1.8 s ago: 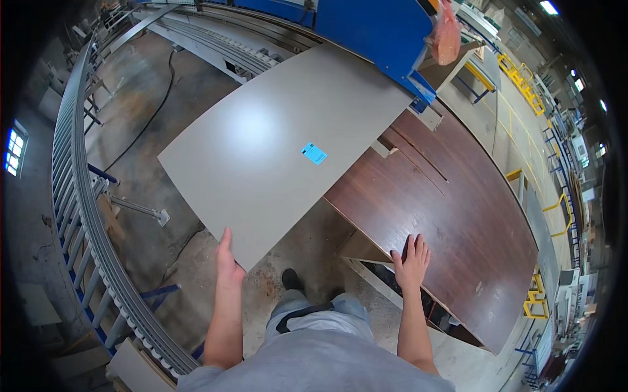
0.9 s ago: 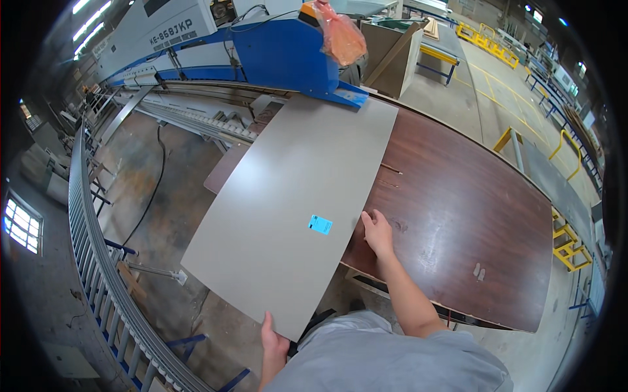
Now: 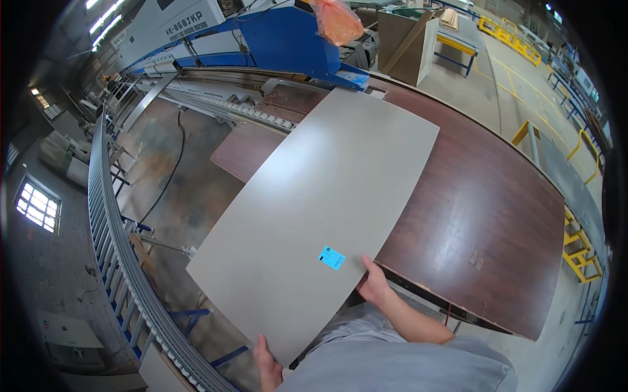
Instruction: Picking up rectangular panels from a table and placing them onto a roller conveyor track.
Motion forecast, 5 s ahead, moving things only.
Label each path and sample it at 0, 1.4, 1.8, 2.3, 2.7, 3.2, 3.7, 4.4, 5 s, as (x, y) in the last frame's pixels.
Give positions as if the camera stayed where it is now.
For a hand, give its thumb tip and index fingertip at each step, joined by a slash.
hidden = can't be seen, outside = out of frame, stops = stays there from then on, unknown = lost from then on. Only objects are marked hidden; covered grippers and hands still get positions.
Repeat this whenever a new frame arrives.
gray panel with blue label: (314, 218) (255, 292) (226, 353) outside outside outside outside outside outside
left hand: (259, 335)/(268, 328) (189, 338)/(194, 341) outside outside outside outside outside outside outside
right hand: (362, 256)/(350, 255) (395, 282)/(380, 276) (336, 270)/(327, 265) (203, 388)/(197, 380) outside outside outside outside (199, 374)/(185, 356)

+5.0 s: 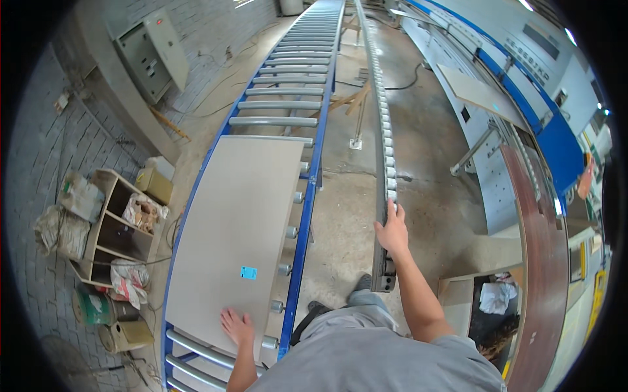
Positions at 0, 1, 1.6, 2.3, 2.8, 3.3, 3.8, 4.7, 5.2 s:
gray panel with blue label: (238, 235) (205, 233) stops
gray panel with blue label: (481, 95) (481, 95) (481, 95) (487, 168) (493, 184) (502, 202) (502, 217) (498, 227) (501, 230)
left hand: (244, 315)/(226, 309) (378, 223)/(360, 204) (400, 202)/(395, 178) (471, 149)/(472, 155) (478, 171)/(476, 177) (483, 199)/(482, 206) (476, 212)/(474, 219) (448, 165)/(441, 174) (452, 165)/(439, 171)
right hand: (378, 224)/(394, 200) (525, 283)/(525, 282) (522, 275)/(530, 272) (527, 270)/(531, 270) (526, 269)/(531, 269) (527, 265)/(530, 267) (513, 258)/(503, 261) (507, 262)/(502, 255) (520, 266)/(515, 261)

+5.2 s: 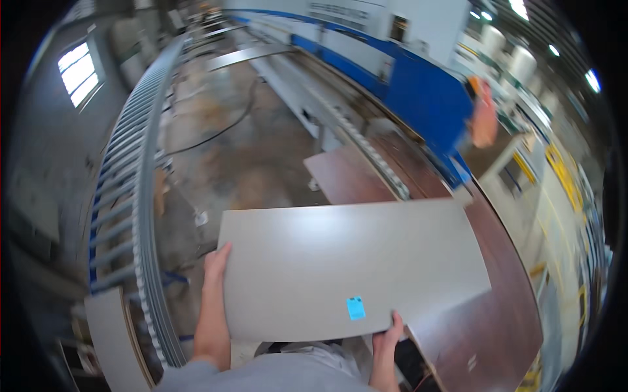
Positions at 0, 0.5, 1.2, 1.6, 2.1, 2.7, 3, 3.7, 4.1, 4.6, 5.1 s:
gray panel with blue label: (353, 267) (279, 308) outside outside (113, 388) (127, 381) (127, 380) (113, 356) stops
left hand: (228, 243)/(226, 252) (162, 331)/(170, 329) outside outside outside outside outside outside/(138, 389) (168, 347)/(154, 339) (165, 340)/(147, 334) (162, 337)/(147, 332)
right hand: (395, 311)/(387, 303) (398, 315)/(384, 305) outside outside (125, 380)/(125, 377) outside outside (330, 377)/(327, 371) (394, 337)/(404, 327) (406, 323)/(426, 303) (403, 321)/(425, 302)

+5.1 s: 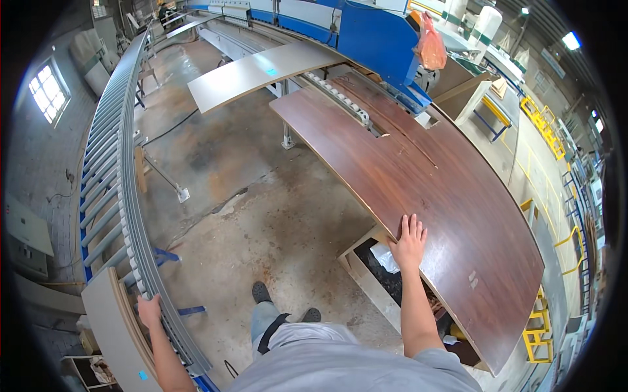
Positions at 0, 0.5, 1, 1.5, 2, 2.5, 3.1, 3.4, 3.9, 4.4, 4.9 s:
narrow gray panel with blue label: (263, 73) (263, 73) (263, 73) (263, 73) (263, 73) (320, 141) (341, 148) (345, 152) (347, 182) (319, 210) (282, 226)
left hand: (157, 296)/(142, 295) (157, 295)/(141, 294) (157, 294)/(139, 293) (171, 248)/(165, 244) (216, 163)/(221, 169) (238, 177)/(247, 183) (258, 201)/(267, 206) (246, 194)/(257, 195) (213, 208)/(222, 215) (190, 225)/(199, 228) (144, 265)/(155, 269)

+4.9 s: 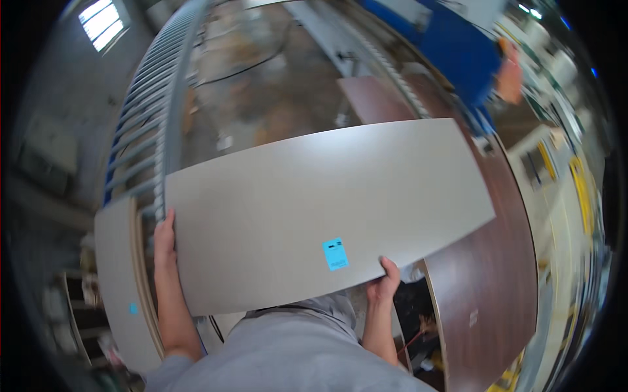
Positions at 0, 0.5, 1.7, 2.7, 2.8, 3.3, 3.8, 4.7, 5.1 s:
narrow gray panel with blue label: (324, 211) outside (89, 320) (108, 306) (109, 307) (108, 304) (96, 307) (113, 321) (113, 321)
left hand: (171, 208)/(181, 214) (150, 351)/(161, 349) (149, 379)/(156, 378) (155, 361)/(147, 365) (157, 361)/(147, 366) (152, 363)/(154, 375) (149, 345)/(134, 345) (180, 264)/(163, 253) (177, 261)/(161, 251)
right hand: (386, 259)/(385, 245) (293, 265)/(278, 244) (123, 293)/(123, 286) (141, 285)/(148, 286) (142, 293)/(149, 294) (152, 311)/(158, 312) (170, 314)/(175, 311) (437, 295)/(448, 291) (430, 294)/(451, 288)

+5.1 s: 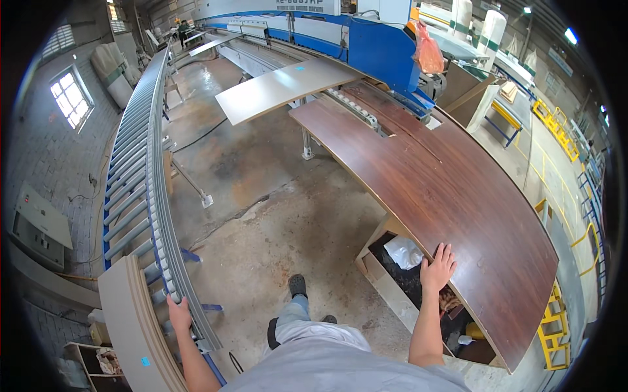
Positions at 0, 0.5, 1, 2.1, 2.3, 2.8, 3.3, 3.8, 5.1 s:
narrow gray panel with blue label: (286, 87) (286, 87) (286, 87) (286, 87) (286, 87) (286, 87) (339, 161) (321, 189) (179, 317)
left hand: (184, 300)/(167, 294) (185, 300)/(168, 295) (185, 300)/(167, 294) (180, 295)/(161, 288) (193, 278)/(174, 266) (268, 218)/(269, 222) (265, 189)/(272, 191) (220, 201)/(228, 207) outside
right hand: (427, 259)/(444, 244) (428, 260)/(445, 245) (429, 263)/(446, 246) (423, 262)/(441, 248) (414, 259)/(423, 249) (351, 218)/(346, 222) (327, 216)/(328, 216) (390, 222)/(380, 218) (235, 254)/(225, 252)

